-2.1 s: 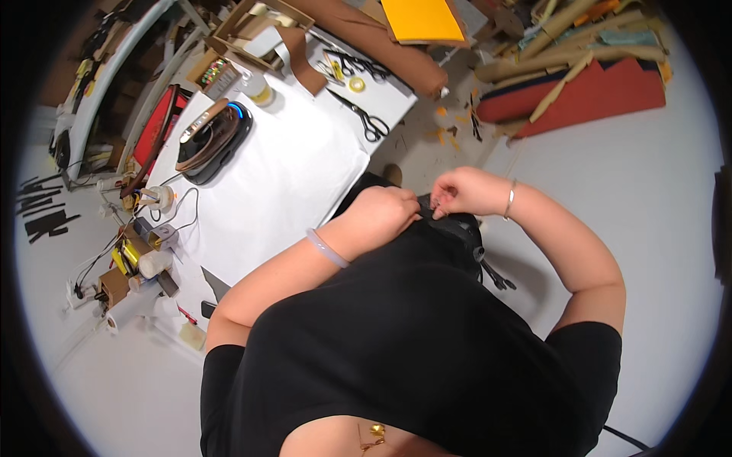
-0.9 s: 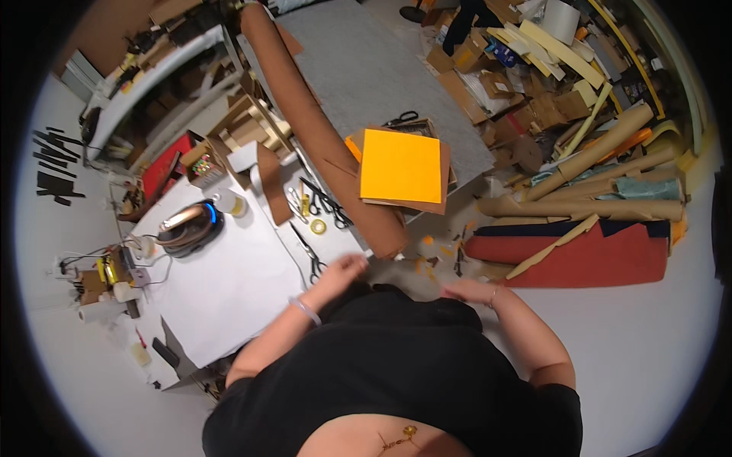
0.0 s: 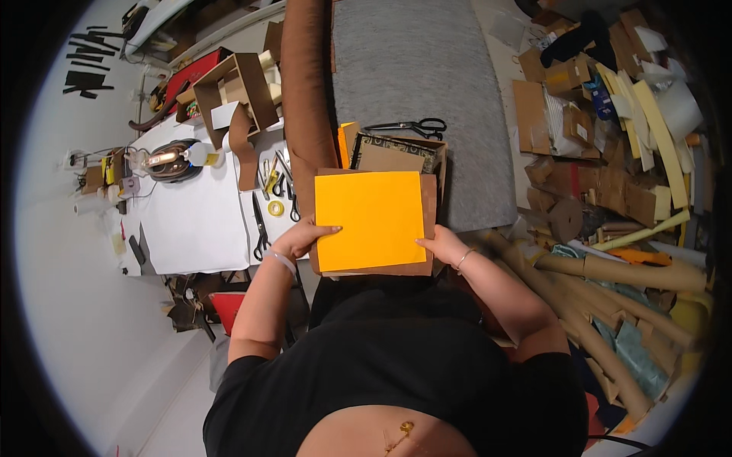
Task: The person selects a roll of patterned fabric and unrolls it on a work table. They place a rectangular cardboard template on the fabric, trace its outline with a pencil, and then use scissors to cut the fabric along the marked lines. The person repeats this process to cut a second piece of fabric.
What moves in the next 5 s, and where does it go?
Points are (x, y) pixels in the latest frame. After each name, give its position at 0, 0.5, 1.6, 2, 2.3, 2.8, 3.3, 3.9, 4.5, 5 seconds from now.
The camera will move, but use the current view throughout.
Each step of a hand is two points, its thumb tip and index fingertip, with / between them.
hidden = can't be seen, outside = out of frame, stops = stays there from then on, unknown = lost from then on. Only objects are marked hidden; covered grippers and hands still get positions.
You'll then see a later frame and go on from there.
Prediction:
stack of yellow and brown sheets: (371, 222) (282, 243) (262, 295) (252, 303) (228, 299) (206, 237) stops
bunch of yellow and cardboard strips: (347, 143) (347, 143) (354, 164) (345, 108) (278, 104) (286, 200) (271, 199) stops
tan-backed roll of patterned fabric: (583, 323) (583, 323) (583, 323) (583, 323) (583, 323) (583, 323) (583, 323) (583, 323) (599, 341) (595, 342)
left hand: (339, 228)/(342, 219) (270, 282)/(269, 272) (277, 327)/(276, 319) (268, 332)/(269, 324) (246, 316)/(247, 309) (221, 255)/(226, 250) (243, 267)/(246, 282) (373, 180)/(370, 182) (394, 194)/(394, 191) (380, 156)/(380, 152)
right hand: (416, 241)/(426, 234) (416, 124)/(421, 118) (350, 149)/(362, 128) (349, 86)/(360, 72) (296, 69)/(307, 56) (283, 182)/(290, 169) (301, 217)/(300, 201) (540, 324)/(548, 322) (599, 326)/(591, 342) (595, 325)/(589, 341)

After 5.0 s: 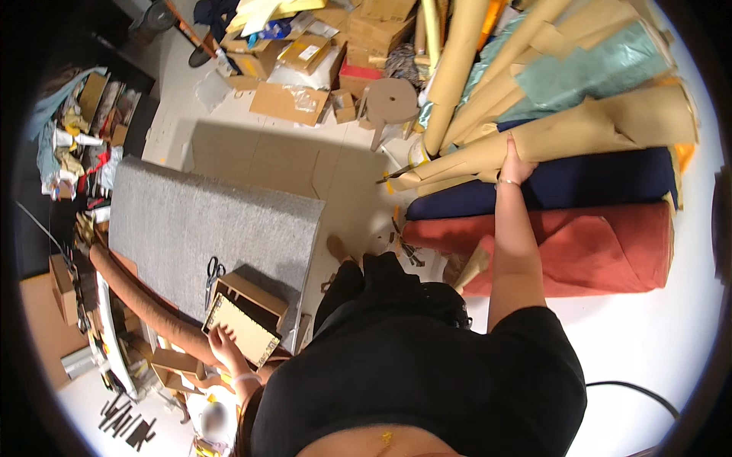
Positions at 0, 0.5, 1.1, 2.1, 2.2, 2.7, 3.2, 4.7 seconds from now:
tan-backed roll of patterned fabric: (538, 138) (544, 126) (496, 116) (277, 39) (243, 51) (226, 301) (258, 233) (178, 195)
left hand: (218, 327)/(218, 324) (426, 184)/(415, 127) (470, 149)/(466, 85) (220, 88)/(180, 86) (194, 94)/(151, 99) (116, 239)/(105, 265) (468, 316)/(386, 378) (321, 231)/(324, 245)
right hand: (508, 134)/(533, 145) (470, 148)/(494, 144) (418, 180)/(430, 163) (286, 117)/(282, 134) (263, 111)/(258, 127) (205, 112)/(195, 129) (165, 153)/(172, 181) (93, 197)/(90, 206)

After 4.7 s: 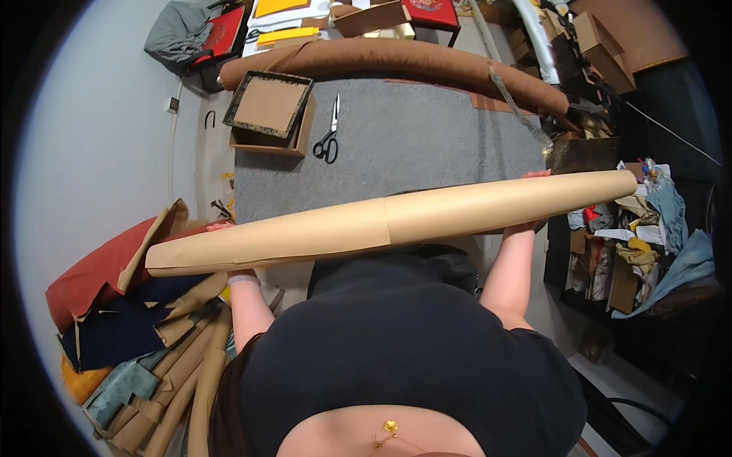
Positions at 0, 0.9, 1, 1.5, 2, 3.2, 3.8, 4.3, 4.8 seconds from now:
tan-backed roll of patterned fabric: (389, 223) (491, 244) (531, 249) hidden hidden (265, 327) (365, 272) (383, 221) (386, 188)
left hand: (224, 235)/(213, 226) (286, 191)/(304, 183) (296, 195)/(316, 187) (495, 185)/(475, 26) unknown
right hand: (549, 188)/(548, 175) (667, 333)/(682, 281) (679, 341)/(692, 295) unknown

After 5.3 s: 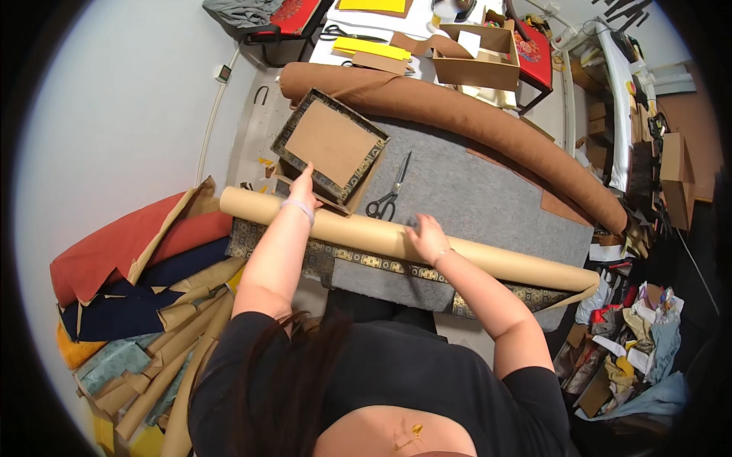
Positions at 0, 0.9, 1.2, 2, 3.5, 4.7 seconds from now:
black-handled scissors: (391, 193) (393, 194) (389, 195) (442, 218) (483, 339) (505, 274)
tan-backed roll of patterned fabric: (400, 241) (385, 240) (385, 240) (406, 229) (479, 170) (454, 179)
cardboard box with pattern-edged lid: (329, 146) (316, 159) (276, 149) (213, 248) (401, 248) (436, 257)
left hand: (312, 161)/(314, 174) (314, 185)/(314, 188) (284, 182)/(286, 181) (232, 268)/(233, 264) (367, 258)/(367, 260) (307, 224)/(283, 198)
right hand: (407, 229)/(421, 214) (400, 167)/(405, 178) (392, 175)/(406, 178) (416, 226)/(416, 195) (500, 331)/(496, 333) (509, 220)/(530, 194)

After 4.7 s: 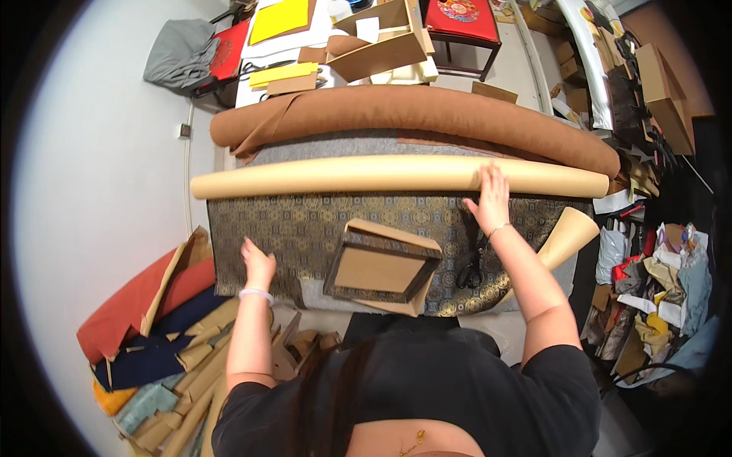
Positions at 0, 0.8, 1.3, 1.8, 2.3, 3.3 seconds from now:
tan-backed roll of patterned fabric: (395, 175) (412, 158) (429, 158) (413, 156) (421, 151) (444, 152)
left hand: (270, 255)/(244, 238) (314, 173)/(317, 138) (329, 169)/(342, 137) (337, 169)/(337, 133) (280, 273)/(261, 269) (311, 300)/(291, 296)
right hand: (469, 201)/(484, 167) (483, 182)/(483, 148) (493, 180)/(501, 150) (491, 189)/(510, 167) (516, 302)/(527, 313) (520, 308)/(532, 298)

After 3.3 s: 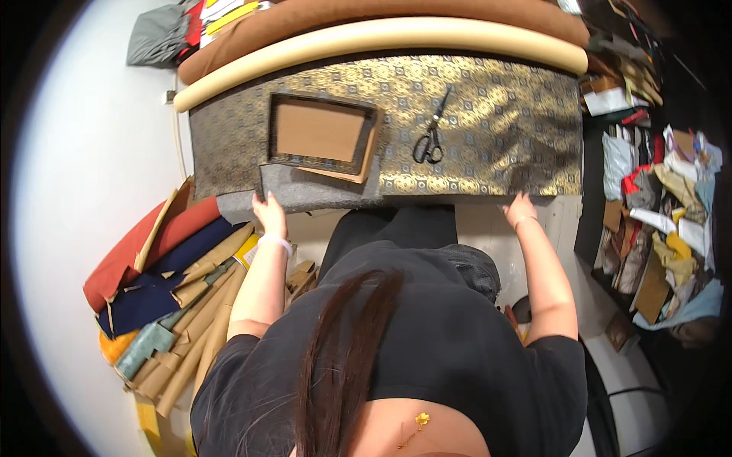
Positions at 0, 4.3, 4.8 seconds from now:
tan-backed roll of patterned fabric: (383, 34) (188, 189) (188, 189)
left hand: (269, 191)/(254, 192) (121, 286)/(122, 260) (118, 296)/(114, 267)

